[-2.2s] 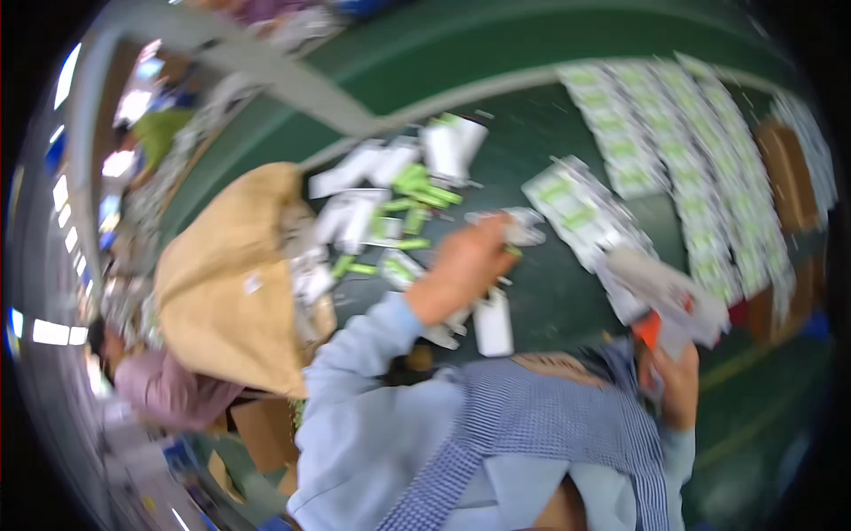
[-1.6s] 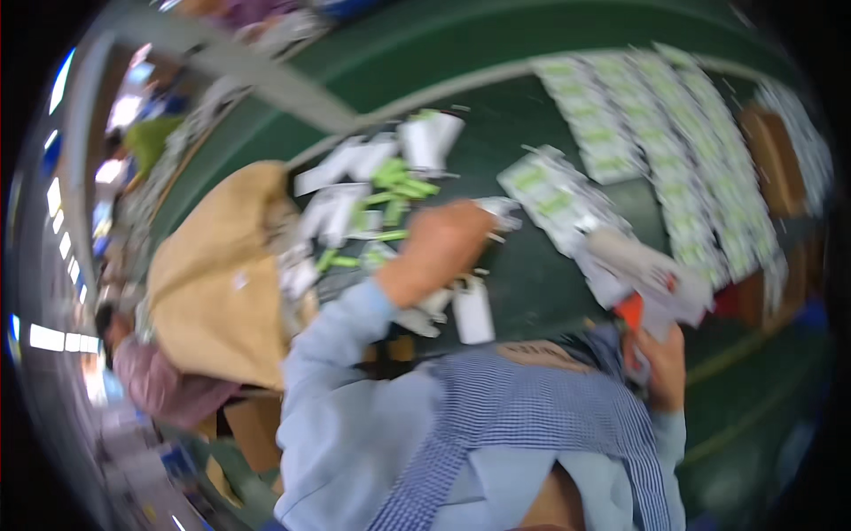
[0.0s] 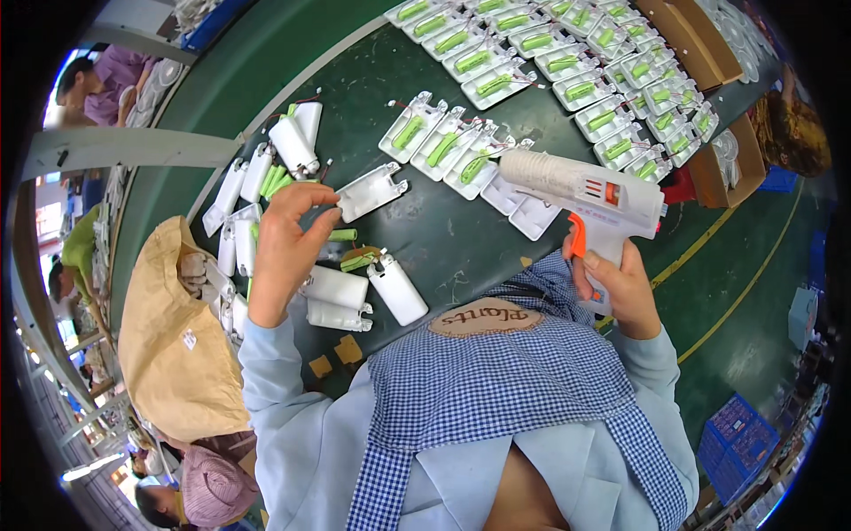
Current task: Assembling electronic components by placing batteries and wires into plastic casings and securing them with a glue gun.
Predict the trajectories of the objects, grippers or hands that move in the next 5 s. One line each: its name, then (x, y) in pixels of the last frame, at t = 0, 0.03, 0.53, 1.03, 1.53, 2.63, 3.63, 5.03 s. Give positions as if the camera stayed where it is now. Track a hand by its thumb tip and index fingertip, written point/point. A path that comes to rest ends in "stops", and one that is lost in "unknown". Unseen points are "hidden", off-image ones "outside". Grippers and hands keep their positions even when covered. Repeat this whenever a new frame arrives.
white glue gun with orange trigger: (596, 203) (594, 202) (613, 212) (611, 232) (616, 226) (609, 233) (612, 220) (633, 250)
green battery with wires: (342, 235) (342, 235) (357, 236) hidden hidden (520, 180) stops
left hand: (331, 213)/(330, 199) (329, 219)/(329, 206) (349, 241)/(352, 228) (348, 238)/(352, 230) (339, 236)/(343, 231) (510, 173)/(507, 168) (469, 180)/(477, 169) (350, 263)/(345, 255)
right hand: (586, 255)/(575, 238) (587, 254)/(576, 237) (604, 271)/(587, 242) (606, 285)/(592, 271) (611, 279)/(599, 259) (599, 287)/(589, 269) (600, 271)/(588, 258) (627, 305)/(611, 276)

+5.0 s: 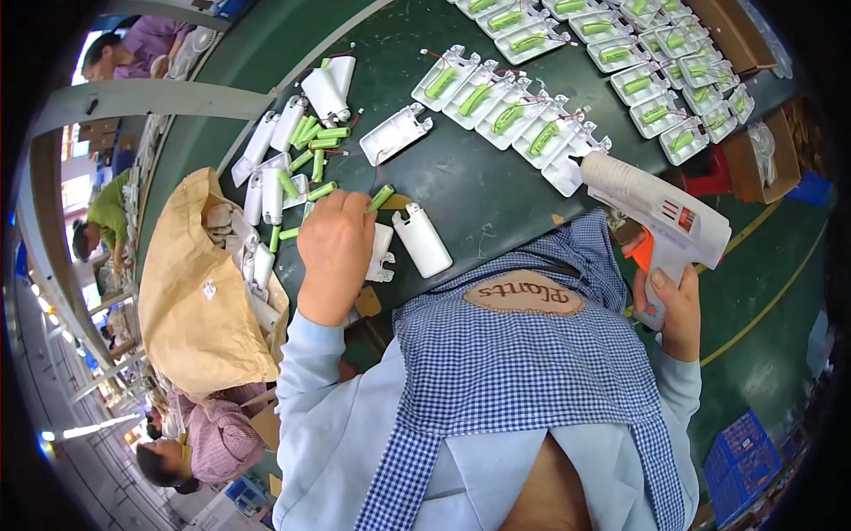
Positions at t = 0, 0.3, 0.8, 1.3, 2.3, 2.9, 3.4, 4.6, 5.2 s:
white glue gun with orange trigger: (664, 218) (657, 220) (658, 230) (656, 229) (655, 219) (657, 223) (653, 224) (678, 213) (676, 195)
white plastic casing: (547, 135) (547, 135) (547, 135) (547, 135) (547, 135) (547, 135) (545, 131) (541, 70) (553, 65)
white plastic casing: (573, 166) (573, 166) (573, 166) (573, 166) (573, 166) (573, 166) (570, 160) (556, 100) (565, 103)
green battery with wires: (544, 138) (544, 138) (544, 138) (544, 138) (544, 138) (544, 138) (544, 134) (538, 71) (548, 67)
green battery with wires: (380, 198) (411, 191) (476, 178) (552, 168) (566, 165) (566, 165) (565, 164) (547, 102) (560, 104)
left hand: (371, 215)/(367, 206) (375, 199)/(361, 187) (387, 193)/(384, 186) (549, 149)/(543, 142) (519, 175)/(529, 164) (524, 186)/(540, 172) (528, 183)/(538, 172) (511, 108)/(516, 105) (477, 144)/(480, 126)
right hand: (657, 275)/(641, 246) (642, 280)/(637, 249) (643, 284)/(638, 258) (644, 286)/(637, 250) (640, 269)/(633, 245) (644, 273)/(634, 252) (643, 274)/(631, 246) (674, 272)/(646, 233) (674, 257)/(648, 216)

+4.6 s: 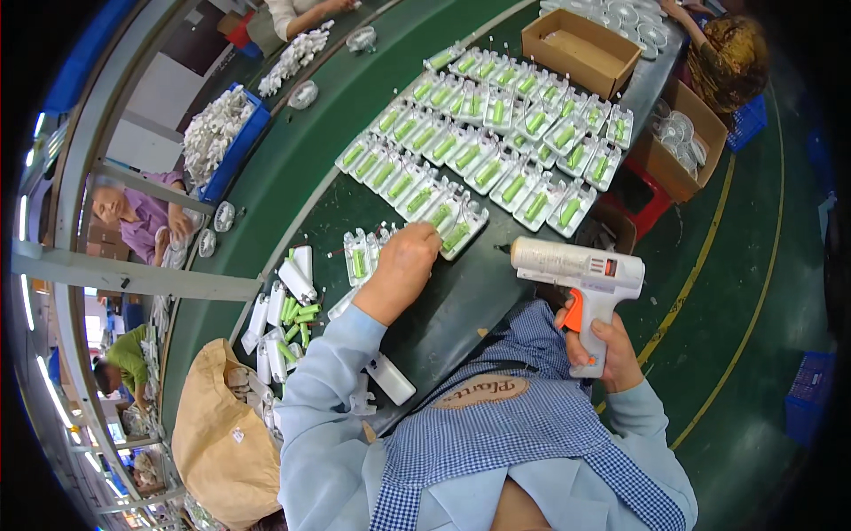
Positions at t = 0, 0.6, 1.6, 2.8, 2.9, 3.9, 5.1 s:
white glue gun with orange trigger: (588, 272) (579, 260) (536, 251) (523, 235) stops
white casing with green battery: (356, 259) (356, 259) (335, 242) (288, 201) (286, 199) (327, 190) (327, 189)
white casing with green battery: (380, 248) (380, 248) (353, 241) (316, 219) (315, 218) (345, 199) (342, 199)
white casing with green battery: (420, 261) (420, 261) (382, 238) (383, 241) (383, 241) (383, 241) (376, 216)
left hand: (430, 253)/(433, 249) (413, 291)/(409, 277) (372, 269)/(372, 260) (298, 225)/(299, 223) (297, 223)/(297, 221) (327, 221)/(330, 214) (374, 239)/(367, 237)
right hand: (600, 323)/(569, 303) (594, 311)/(565, 289) (534, 303)/(521, 280) (516, 285)/(516, 261) stops

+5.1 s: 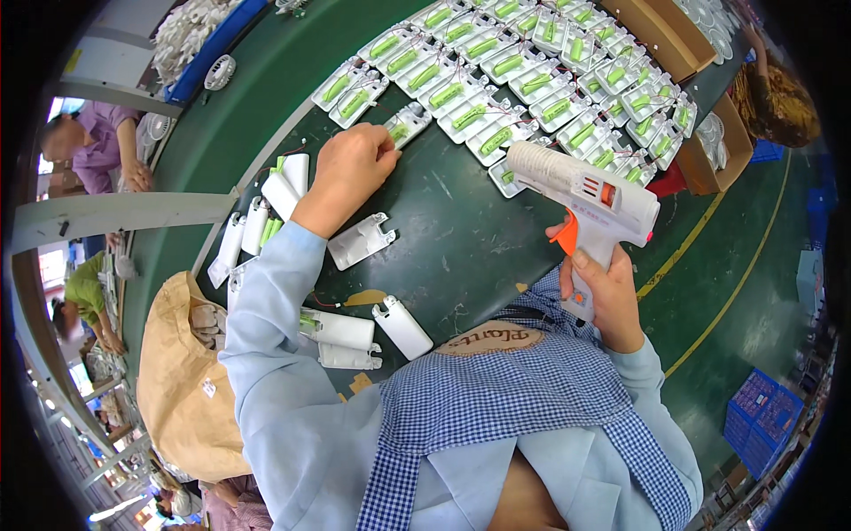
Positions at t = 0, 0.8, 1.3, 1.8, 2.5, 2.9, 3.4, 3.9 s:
white glue gun with orange trigger: (589, 199) (592, 196) (594, 193) (563, 225) (544, 231) stops
white plastic casing: (360, 240) (360, 240) (447, 202) (449, 194) (439, 205) stops
white casing with green battery: (404, 127) (373, 118) stops
white plastic casing: (281, 195) (281, 195) (281, 195) (281, 195) (285, 196) (308, 183) (294, 188) (369, 223)
white plastic casing: (296, 173) (296, 173) (296, 173) (296, 173) (296, 173) (325, 182) (345, 181) (345, 181)
green battery with wires: hidden (278, 164) (278, 164) (278, 164) (278, 164) (320, 155) (338, 156) (338, 156)
left hand: (391, 155)/(382, 151) (351, 224)/(350, 207) (430, 192)/(431, 180) (433, 183)/(436, 174) (289, 187)/(269, 177) (314, 194)/(285, 165) (276, 199)/(275, 172) (350, 208)/(366, 198)
right hand: (576, 253)/(567, 223) (579, 250)/(570, 221) (581, 251)/(569, 217) (561, 282)/(546, 251) (546, 286)/(529, 259) (550, 280)/(530, 251) stops

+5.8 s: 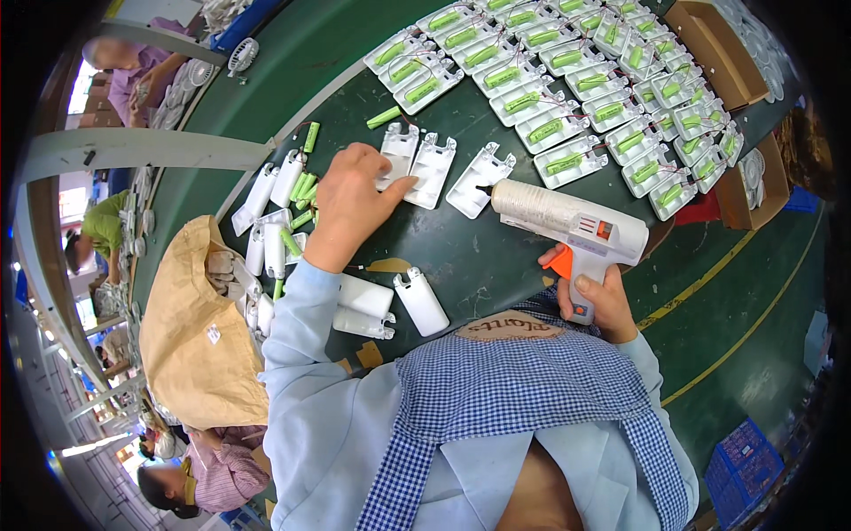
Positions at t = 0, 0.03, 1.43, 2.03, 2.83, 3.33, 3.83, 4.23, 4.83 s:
white glue gun with orange trigger: (580, 227) (580, 227) (496, 172) (503, 171) (507, 156) (507, 156) (520, 160) (539, 185) (540, 183)
green battery with wires: (383, 118) (383, 118) hidden (399, 171) (408, 168) stops
green battery with wires: hidden hidden (339, 201) (339, 201) (339, 201) (339, 201) (348, 203) (339, 185) (376, 209)
left hand: (404, 181)/(381, 170) (406, 182)/(384, 172) (359, 135)/(357, 132) (398, 147)/(394, 145) (392, 155)/(387, 144) (430, 315)/(434, 310) (342, 207)/(350, 198) (330, 192)/(336, 178) (376, 220)/(368, 218)
right hand: (576, 280)/(558, 245) (576, 279)/(558, 244) (509, 230)/(506, 223) (514, 228)/(514, 227) (517, 214)/(514, 212) (517, 213)/(519, 221) (529, 221)/(521, 208) (550, 242)/(539, 235) (552, 241)/(541, 235)

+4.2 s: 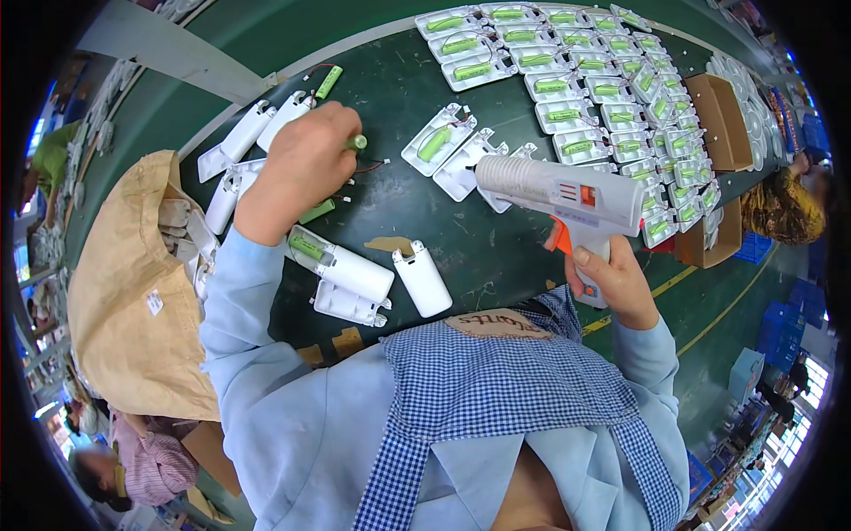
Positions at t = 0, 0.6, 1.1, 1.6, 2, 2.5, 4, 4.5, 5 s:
white glue gun with orange trigger: (572, 196) (572, 195) (574, 195) (578, 200) (579, 201) (574, 193) (594, 233) (591, 231) (587, 231)
white plastic casing: (465, 167) (465, 167) (465, 167) (465, 167) (465, 167) (465, 167) (470, 164) (469, 161) (498, 129)
white plastic casing: (437, 141) (437, 141) (437, 141) (437, 141) (437, 141) (437, 141) (436, 134) (432, 132) (472, 99)
green battery with wires: (435, 143) (435, 143) (435, 143) (435, 143) (435, 143) (435, 143) (429, 138) (426, 136) (463, 100)
green battery with wires: (356, 142) (390, 179) (426, 175) (464, 172) (466, 171) (466, 171) (461, 167) (458, 164) (487, 131)
left hand: (338, 148)/(351, 134) (382, 191)/(376, 186) (392, 184)/(392, 181) (470, 151)/(473, 144) (471, 149)/(477, 140) (415, 156)/(420, 145) (416, 178)/(428, 171) (408, 176)/(423, 170) (442, 133)/(453, 127)
right hand: (576, 250)/(558, 241) (576, 250)/(558, 242) (576, 248)/(556, 227) (580, 254)/(559, 231) (580, 257)/(558, 231) (573, 245)/(555, 234) (589, 282)/(570, 252) (592, 279)/(567, 248) (585, 279)/(564, 249)

